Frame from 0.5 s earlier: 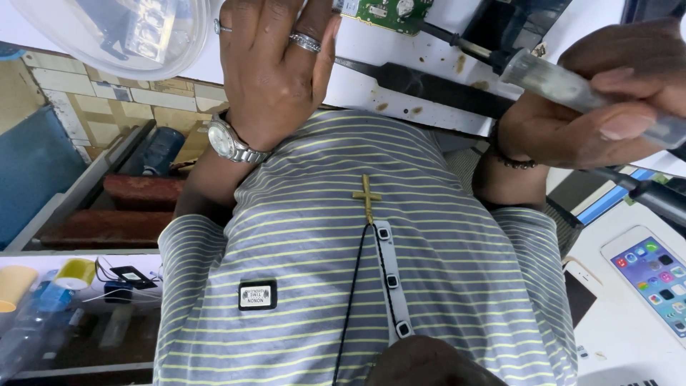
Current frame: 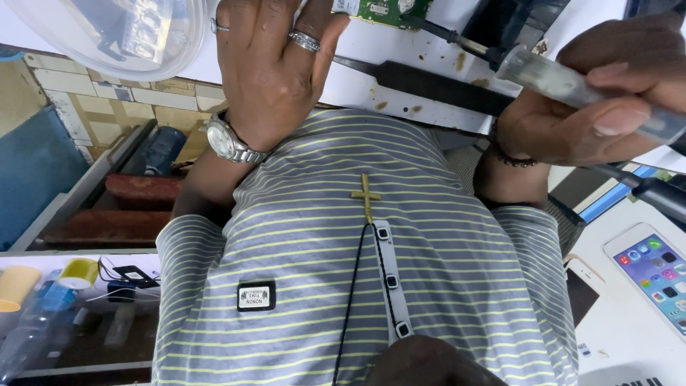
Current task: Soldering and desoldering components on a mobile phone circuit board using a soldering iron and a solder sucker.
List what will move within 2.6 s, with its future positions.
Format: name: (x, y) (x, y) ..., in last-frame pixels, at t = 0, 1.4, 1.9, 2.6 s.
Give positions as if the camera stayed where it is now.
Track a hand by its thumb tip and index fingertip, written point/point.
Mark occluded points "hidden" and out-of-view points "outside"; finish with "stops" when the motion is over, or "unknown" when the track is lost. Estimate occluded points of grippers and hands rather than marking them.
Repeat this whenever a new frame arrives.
right hand: (632, 113)/(623, 96) (644, 126)/(605, 94) (619, 123)/(612, 114) (616, 118)/(603, 81)

